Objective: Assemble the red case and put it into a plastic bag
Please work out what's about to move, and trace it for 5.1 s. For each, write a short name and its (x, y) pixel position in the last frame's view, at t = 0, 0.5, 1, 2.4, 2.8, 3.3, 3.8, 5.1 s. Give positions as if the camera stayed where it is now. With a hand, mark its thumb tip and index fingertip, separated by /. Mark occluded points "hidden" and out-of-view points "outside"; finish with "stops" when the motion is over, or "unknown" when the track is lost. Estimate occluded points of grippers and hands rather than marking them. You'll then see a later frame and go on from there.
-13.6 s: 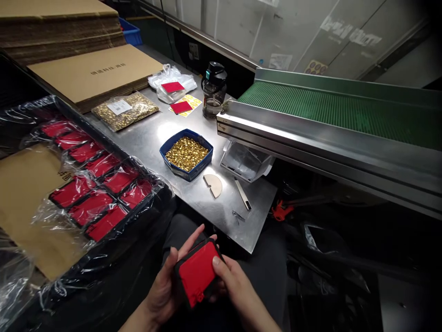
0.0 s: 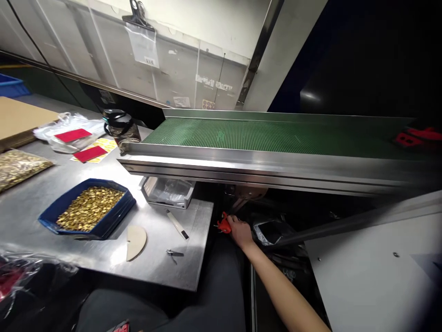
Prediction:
small clear plastic bag: hidden hidden hidden (153, 195) (133, 212) (180, 291) (225, 307) outside
right hand: (227, 226)/(228, 220) (229, 232)/(232, 229) (202, 292)/(198, 287) (150, 189)/(156, 191) (132, 211)/(137, 218) (184, 291)/(184, 287) (214, 315)/(222, 330) (141, 265)/(156, 244)

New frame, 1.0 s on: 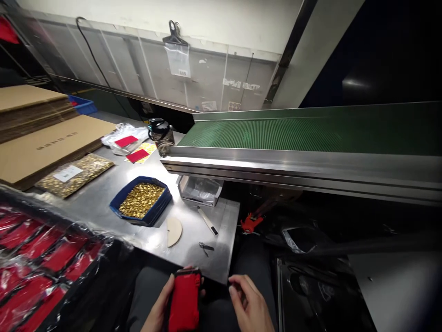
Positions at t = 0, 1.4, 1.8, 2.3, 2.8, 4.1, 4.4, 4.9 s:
red case with black rim: hidden (191, 247) (191, 247) (191, 247) (191, 247) (185, 248) (189, 255) (190, 329)
small clear plastic bag: hidden (186, 191) (176, 205) (216, 279) (258, 305) (175, 325) (175, 316) (183, 316)
right hand: (233, 286)/(229, 280) (184, 186)/(189, 188) (176, 204)/(178, 210) (221, 280)/(219, 277) (248, 309)/(256, 326) (180, 251)/(191, 235) (188, 254)/(199, 239) outside/(190, 307)

